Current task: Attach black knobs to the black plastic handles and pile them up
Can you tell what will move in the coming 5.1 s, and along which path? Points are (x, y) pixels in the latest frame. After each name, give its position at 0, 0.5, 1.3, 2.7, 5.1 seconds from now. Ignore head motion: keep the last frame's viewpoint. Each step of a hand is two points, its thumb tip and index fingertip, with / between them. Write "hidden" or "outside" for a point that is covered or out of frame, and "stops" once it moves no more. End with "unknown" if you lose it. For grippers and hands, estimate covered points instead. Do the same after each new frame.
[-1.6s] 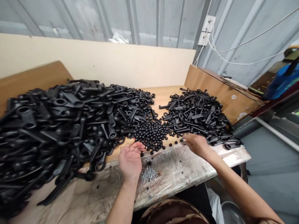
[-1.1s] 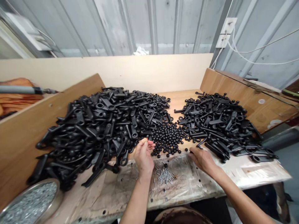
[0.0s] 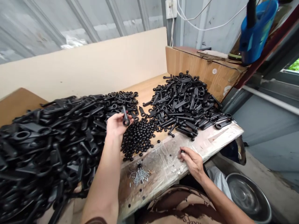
black plastic handle: (125, 116) (140, 158) (144, 152) (148, 152) hidden
small black knob: (182, 151) (162, 158) (153, 155) (147, 148) hidden
left hand: (125, 115)/(127, 114) (145, 156)/(148, 151) (149, 156)/(149, 157) (149, 154)/(152, 150) outside
right hand: (182, 154)/(179, 150) (163, 160)/(161, 154) (153, 157)/(153, 153) (149, 151)/(149, 153) (161, 145)/(161, 142)

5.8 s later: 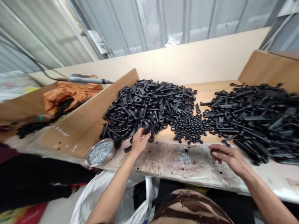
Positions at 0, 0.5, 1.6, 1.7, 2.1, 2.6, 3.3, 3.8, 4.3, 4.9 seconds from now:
black plastic handle: (147, 130) (185, 140) (197, 145) (197, 145) (197, 144) (198, 144) (230, 155) outside outside outside
small black knob: (212, 152) (219, 156) (208, 147) (207, 146) (201, 143) (204, 146) hidden hidden hidden hidden
left hand: (149, 134)/(149, 132) (193, 143)/(192, 138) (202, 149)/(202, 150) (202, 148)/(202, 148) (198, 148)/(200, 145) (198, 149)/(199, 142) (205, 161)/(201, 145) (199, 155)/(200, 146) (160, 144)/(158, 136) (142, 147)/(141, 143)
right hand: (212, 152)/(208, 149) (222, 157)/(216, 155) (209, 150)/(207, 146) (208, 149)/(206, 146) (202, 146)/(201, 144) (205, 145)/(205, 147) (239, 159)/(233, 158) outside outside (201, 143)/(203, 143)

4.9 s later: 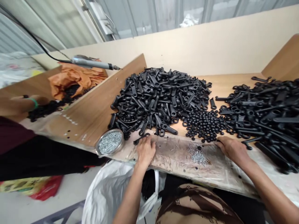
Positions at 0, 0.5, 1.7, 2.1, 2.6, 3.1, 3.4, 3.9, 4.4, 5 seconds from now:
black plastic handle: (170, 130) (172, 127) (213, 155) (214, 153) (220, 154) (235, 160) outside outside hidden hidden
small black knob: hidden (236, 156) (236, 163) (230, 156) (235, 157) (258, 166) outside hidden hidden hidden
left hand: (153, 141)/(151, 136) (172, 130)/(174, 129) (221, 161)/(220, 167) (219, 157)/(222, 151) (221, 158)/(221, 148) (241, 168)/(242, 157) (249, 170)/(250, 149) (226, 164)/(227, 154) (182, 144)/(181, 137) (167, 139)/(171, 134)
right hand: (217, 142)/(219, 142) (241, 159)/(232, 152) (237, 169)/(232, 160) (232, 160)/(226, 153) (239, 158)/(233, 154) (260, 165)/(254, 169) outside outside (287, 160)/(281, 152) (220, 134)/(222, 135)

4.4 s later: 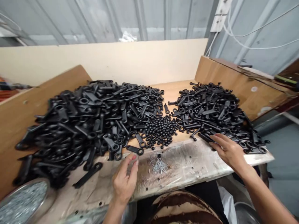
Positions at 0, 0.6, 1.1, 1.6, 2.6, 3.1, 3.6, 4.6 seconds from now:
black plastic handle: (135, 150) (135, 150) (140, 145) (147, 158) (164, 184) (165, 189) (176, 175) (235, 154)
small black knob: hidden hidden (187, 143) (196, 160) (177, 192) (173, 199) (184, 179) hidden
left hand: (136, 164)/(135, 156) (122, 163)/(128, 155) (136, 149)/(139, 147) (151, 166)/(151, 148) (167, 190)/(167, 173) (164, 198)/(163, 178) (173, 183)/(173, 167) (190, 167)/(190, 154)
right hand: (212, 142)/(209, 138) (174, 136)/(177, 136) (189, 145)/(185, 141) (197, 160)/(193, 156) (180, 194)/(175, 188) (176, 199)/(171, 195) (186, 176)/(184, 182) (236, 160)/(232, 161)

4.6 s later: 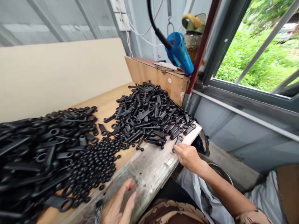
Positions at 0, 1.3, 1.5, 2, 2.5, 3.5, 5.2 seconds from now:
black plastic handle: outside outside outside outside outside outside (183, 121)
small black knob: hidden hidden hidden hidden (117, 198) outside hidden
left hand: (133, 196)/(129, 180) outside outside outside outside/(46, 211) outside/(51, 211) (65, 214)/(73, 196)
right hand: (177, 149)/(176, 151) (131, 148)/(134, 149) (125, 156)/(127, 155) (124, 168)/(126, 169) (117, 197)/(114, 197) outside (188, 127)/(188, 125)

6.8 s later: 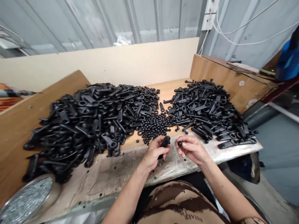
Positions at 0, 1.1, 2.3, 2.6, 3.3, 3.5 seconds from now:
black plastic handle: (164, 146) (161, 148) (185, 144) (232, 142) (226, 143) (226, 143)
small black knob: (180, 144) (168, 147) (193, 142) hidden hidden hidden
right hand: (182, 145)/(177, 141) (166, 151)/(164, 147) (194, 144)/(191, 144) (239, 137)/(234, 134) (227, 129)/(222, 126) (193, 139)/(190, 138)

